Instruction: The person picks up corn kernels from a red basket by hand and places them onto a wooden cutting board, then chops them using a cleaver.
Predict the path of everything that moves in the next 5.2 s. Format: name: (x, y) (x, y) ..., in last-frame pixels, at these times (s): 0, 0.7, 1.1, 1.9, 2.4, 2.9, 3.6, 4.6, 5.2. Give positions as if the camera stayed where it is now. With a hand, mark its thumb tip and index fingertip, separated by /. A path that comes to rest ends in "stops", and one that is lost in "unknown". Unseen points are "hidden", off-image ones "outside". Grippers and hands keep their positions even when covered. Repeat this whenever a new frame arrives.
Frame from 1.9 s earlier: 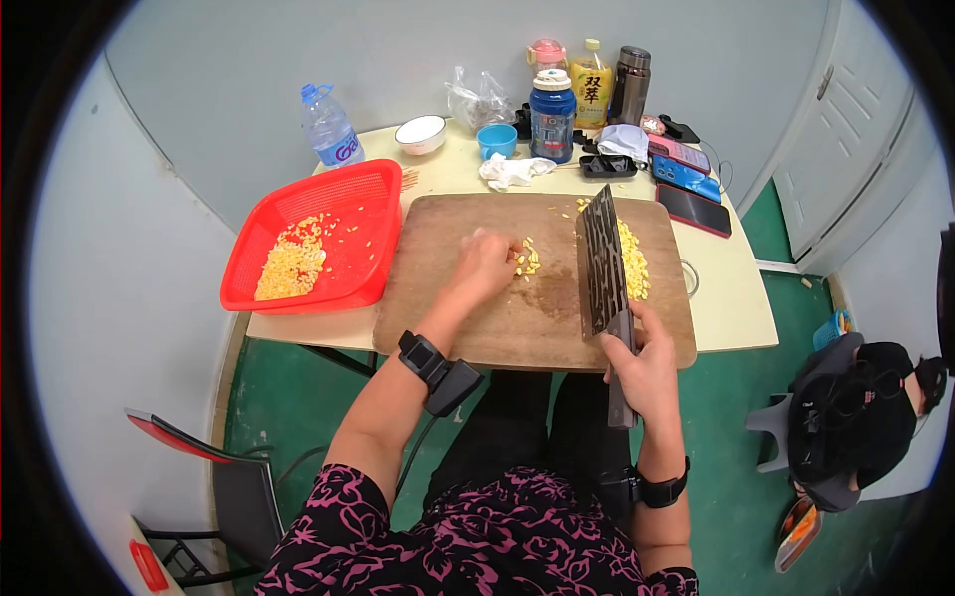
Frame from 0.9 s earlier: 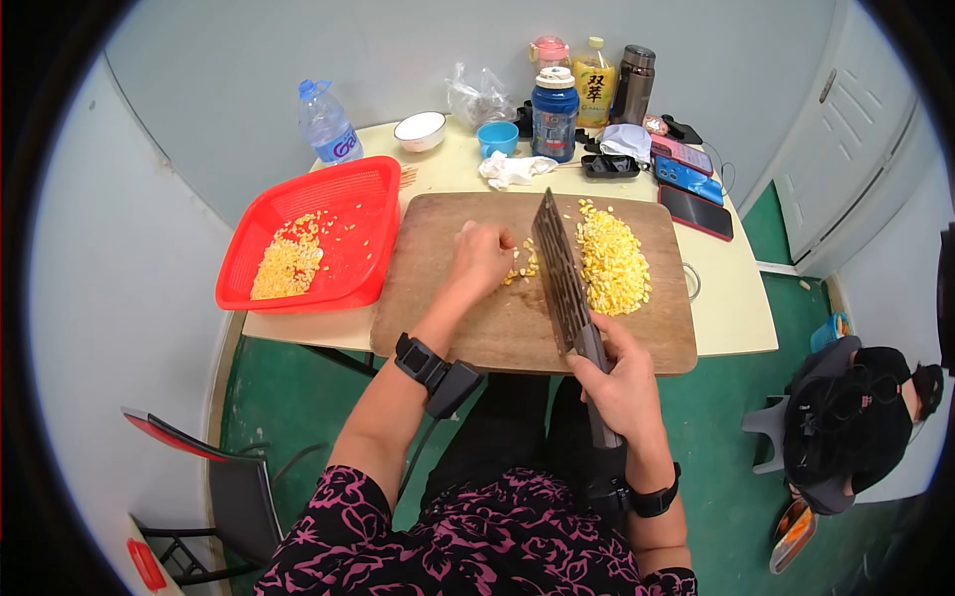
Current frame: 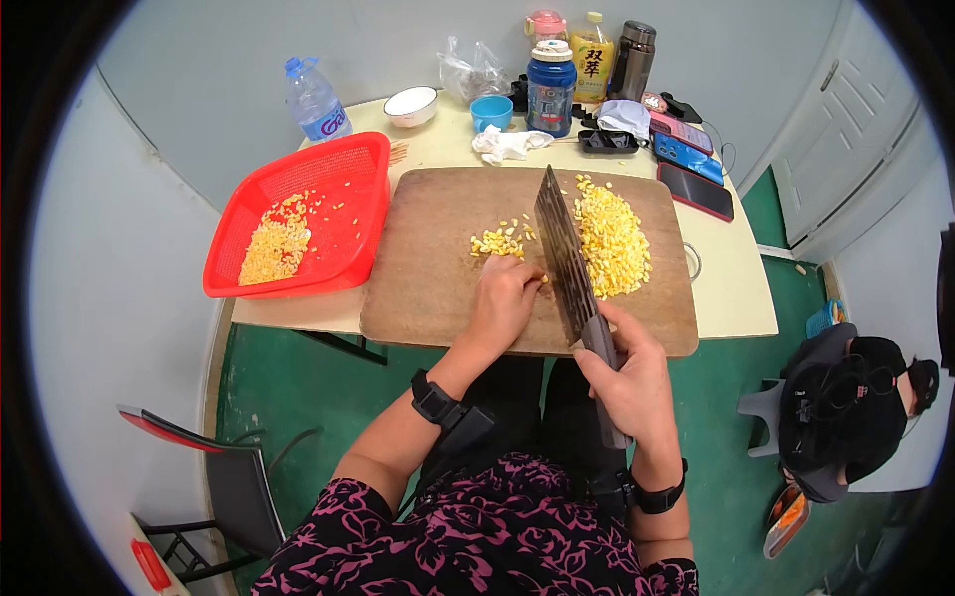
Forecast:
dark patterned cleaver: (571, 279) (559, 279) (594, 262) (596, 268) (585, 284) (582, 283) (566, 288) (595, 272) (602, 277)
left hand: (537, 283)/(538, 275) (535, 284)/(537, 279) (538, 285)/(540, 279) (503, 229)/(503, 230) (546, 266)/(547, 261) (538, 278)/(538, 270) (539, 281)/(541, 274) (488, 243)/(491, 229) (475, 251)/(483, 238)
right hand: (580, 356)/(595, 312) (573, 348)/(585, 304) (599, 321)/(612, 283) (607, 342)/(620, 297) (596, 354)/(607, 312) (593, 358)/(606, 315) (587, 369)/(600, 322) (608, 338)/(619, 295) (611, 338)/(625, 301)

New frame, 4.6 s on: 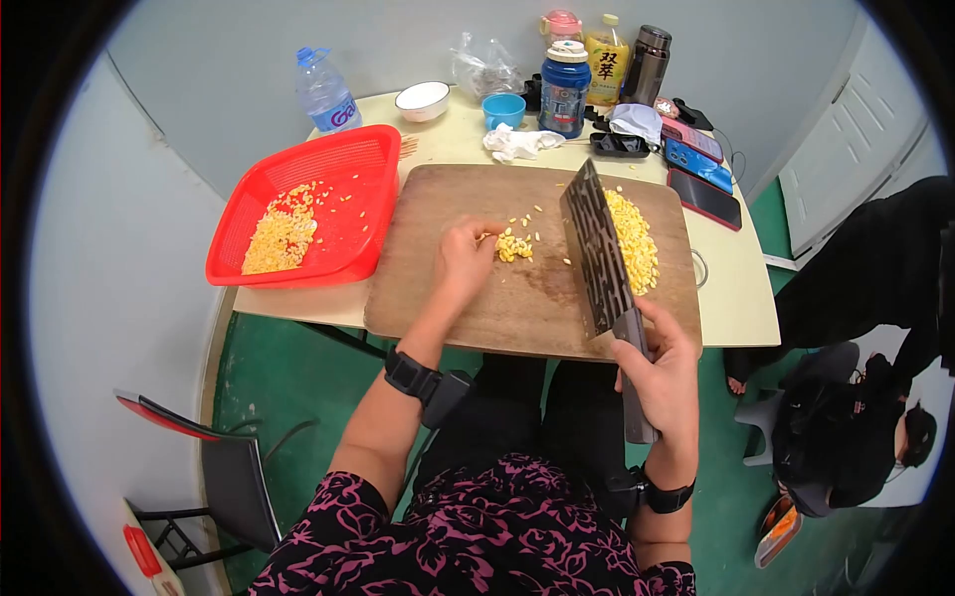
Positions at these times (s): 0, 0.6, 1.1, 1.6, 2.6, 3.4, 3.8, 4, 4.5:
dark patterned cleaver: (604, 276) (611, 281) (613, 281) (601, 277) (581, 256) (610, 264) (593, 264) (596, 268) (576, 287)
left hand: (497, 242)/(500, 228) (484, 249)/(492, 236) (482, 240)/(484, 234) (565, 289)/(561, 281) (558, 289)/(562, 281) (521, 254)/(517, 246) (514, 252)/(510, 248) (554, 288)/(551, 283) (550, 292)/(551, 286)
right hand: (615, 343)/(627, 300) (618, 343)/(632, 306) (618, 345)/(634, 311) (606, 350)/(622, 313) (586, 310)/(605, 272) (611, 334)/(621, 287) (600, 340)/(609, 286) (597, 347)/(609, 296) (586, 375)/(594, 318)

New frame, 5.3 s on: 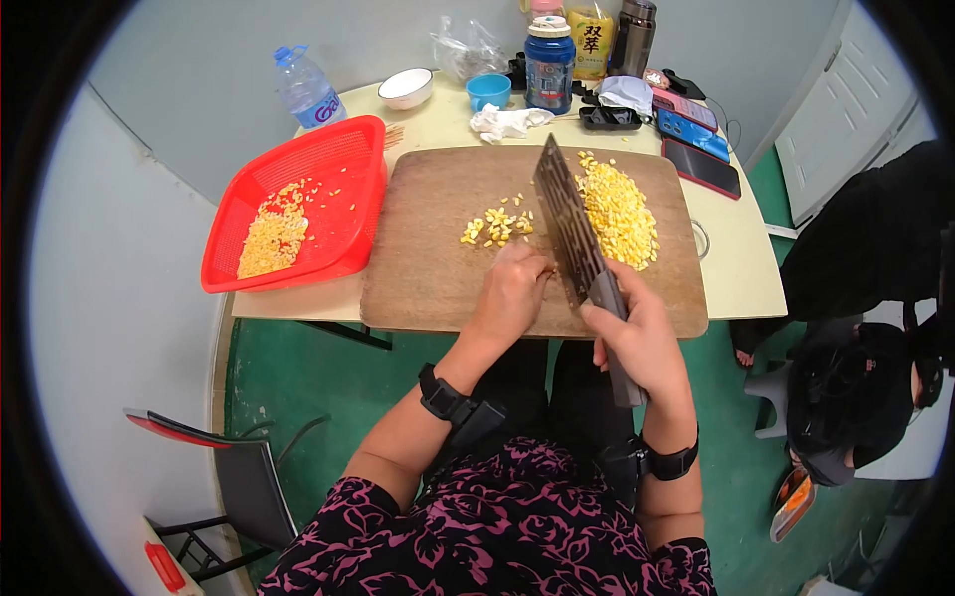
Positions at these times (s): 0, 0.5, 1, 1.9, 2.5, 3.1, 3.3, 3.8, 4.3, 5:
dark patterned cleaver: (575, 246) (617, 244) (613, 251) (602, 256) (605, 257) (603, 259) (601, 258) (606, 257) (591, 259) (587, 259)
small bunch of yellow corn kernels: (497, 226) (513, 216) (525, 222) (528, 229) (526, 229) (532, 228) (535, 230) (494, 225) stops
left hand: (546, 273)/(548, 267) (526, 237)/(533, 223) (510, 228)/(516, 227) (510, 233)/(518, 231) (512, 227)/(517, 220) (522, 228)/(518, 222) (533, 225)/(532, 222) (554, 263)/(562, 258) stops
right hand: (586, 314)/(597, 267) (623, 316)/(633, 264) (613, 324)/(623, 276) (610, 328)/(618, 281) (611, 331)/(620, 282) (613, 332)/(621, 282) (611, 333)/(619, 283) (616, 336)/(624, 285) (601, 339)/(610, 286) (595, 337)/(604, 287)

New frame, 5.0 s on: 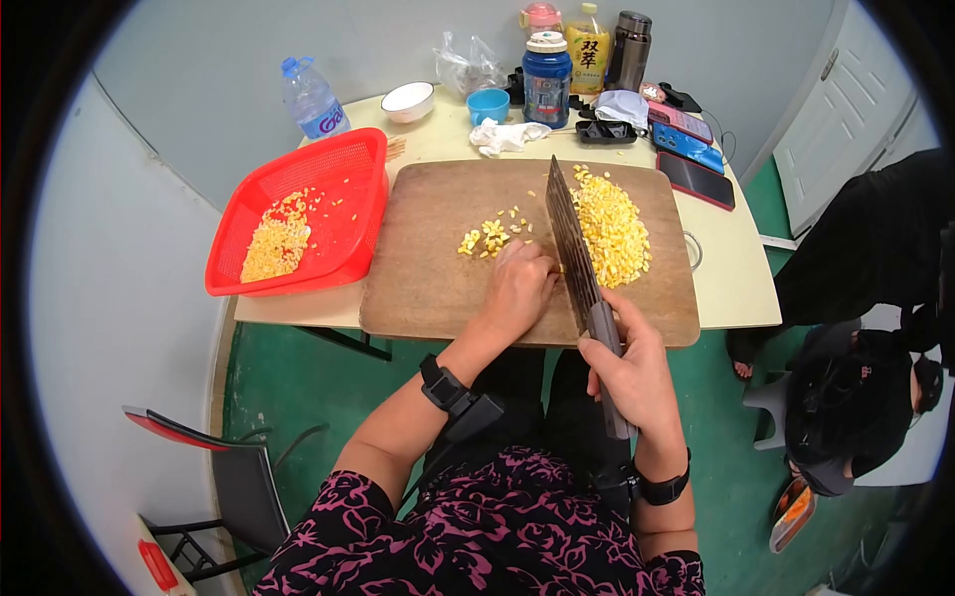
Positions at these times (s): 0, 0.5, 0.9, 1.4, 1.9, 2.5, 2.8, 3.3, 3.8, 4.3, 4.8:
dark patterned cleaver: (576, 268) (575, 269) (576, 270) (576, 271) (572, 256) (586, 248) (583, 257) (590, 260) (579, 263) (575, 266) (567, 248)
left hand: (553, 275)/(550, 271) (552, 275)/(549, 269) (554, 274)/(556, 266) (554, 273)/(555, 267) (552, 273)/(556, 267) (486, 251)/(485, 244) (488, 249)/(487, 244) (554, 275)/(551, 270) stops
right hand: (583, 343)/(594, 295) (582, 345)/(593, 294) (584, 344)/(594, 295) (591, 348)/(598, 299) (584, 322)/(591, 279) (602, 319)/(611, 274) (595, 323)/(600, 281) (603, 331)/(612, 287) (587, 335)/(598, 292) (584, 339)/(595, 296) (574, 310)/(586, 276)

